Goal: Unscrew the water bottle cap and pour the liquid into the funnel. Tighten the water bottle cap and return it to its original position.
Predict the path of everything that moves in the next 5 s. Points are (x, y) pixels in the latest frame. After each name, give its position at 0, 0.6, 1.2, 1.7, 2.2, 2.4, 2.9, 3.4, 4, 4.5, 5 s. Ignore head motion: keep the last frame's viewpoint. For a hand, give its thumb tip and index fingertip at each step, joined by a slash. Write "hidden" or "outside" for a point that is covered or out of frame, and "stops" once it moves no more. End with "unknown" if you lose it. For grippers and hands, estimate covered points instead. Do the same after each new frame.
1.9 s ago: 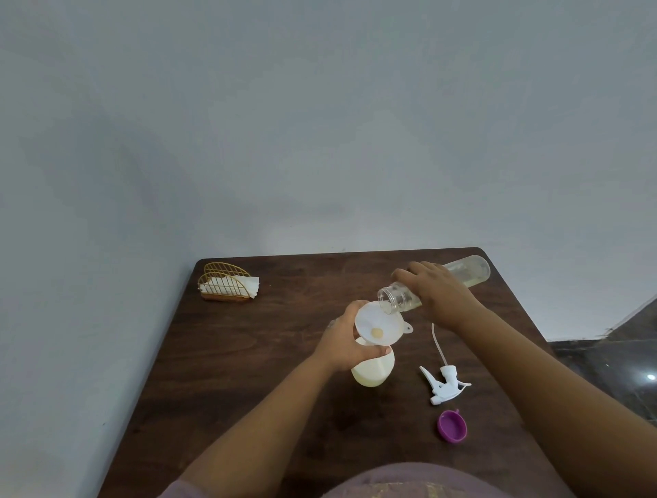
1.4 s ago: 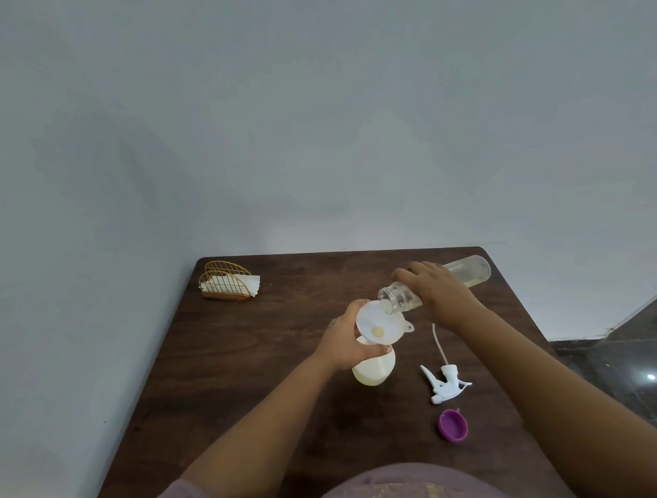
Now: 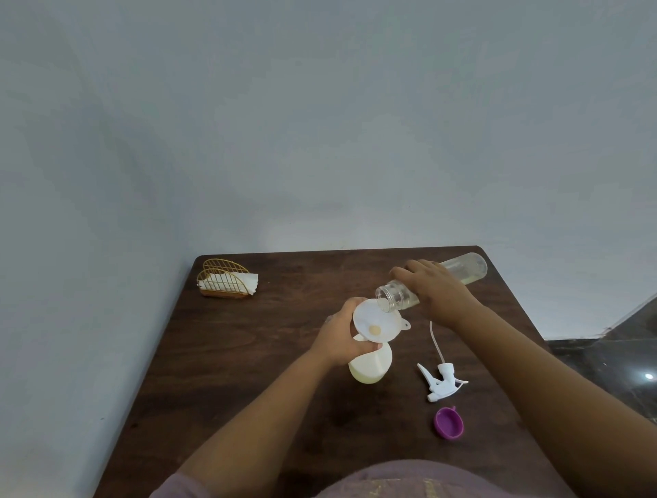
clear water bottle: (431, 282) (430, 280) (430, 280) (432, 284) (431, 288) (426, 287) (447, 311) (441, 372) (335, 409) (301, 394) (292, 405)
purple bottle cap: (449, 423) (449, 423) (449, 423) (449, 423) (449, 423) (449, 423) (449, 423) (449, 423) (437, 427) (426, 430) (314, 359)
left hand: (382, 344)/(366, 300) (389, 345)/(369, 302) (390, 344)/(369, 301) (389, 344)/(368, 299) (388, 345)/(366, 300) (389, 345)/(362, 298) (388, 340)/(347, 297) (400, 395)/(384, 355) (353, 415)/(329, 379) (316, 399)/(298, 369) (314, 400)/(304, 364)
right hand: (414, 294)/(394, 277) (412, 293)/(395, 277) (412, 292)/(393, 276) (416, 297)/(394, 277) (409, 306)/(394, 280) (415, 302)/(407, 269) (430, 311)/(440, 280) (419, 374)/(441, 337) (415, 421)/(423, 389) (425, 429)/(426, 410) (295, 373)/(319, 354)

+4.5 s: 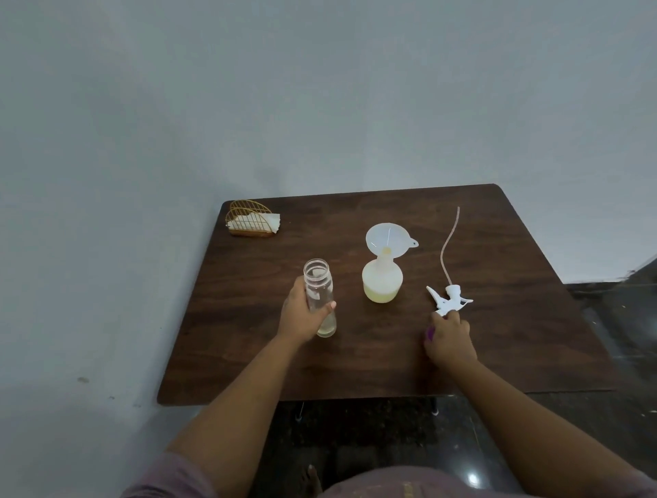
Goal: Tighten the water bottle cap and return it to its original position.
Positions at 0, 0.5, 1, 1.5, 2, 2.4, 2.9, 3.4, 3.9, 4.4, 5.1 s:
clear water bottle: (321, 301) (314, 305) (310, 301) (309, 300) (306, 302) stops
purple bottle cap: (431, 335) (330, 260) (307, 263) (314, 271) (312, 271) (303, 267) (309, 273) (302, 277) (300, 273) (302, 272) (300, 279)
left hand: (334, 304)/(318, 281) (332, 300)/(323, 274) (325, 298)/(327, 283) (324, 297)/(326, 259) (328, 302)/(328, 269) (324, 293)/(319, 261) (323, 298)/(319, 265) (323, 297)/(318, 269) (320, 300)/(315, 273) stops
right hand: (429, 333)/(432, 320) (315, 271)/(335, 257) (299, 277)/(292, 252) (298, 279)/(306, 261) (298, 267)/(323, 273) (301, 269)/(300, 244) (302, 283)/(304, 263) (309, 287)/(287, 265) (294, 282)/(303, 276) (307, 283)/(309, 258) (301, 291)/(293, 267)

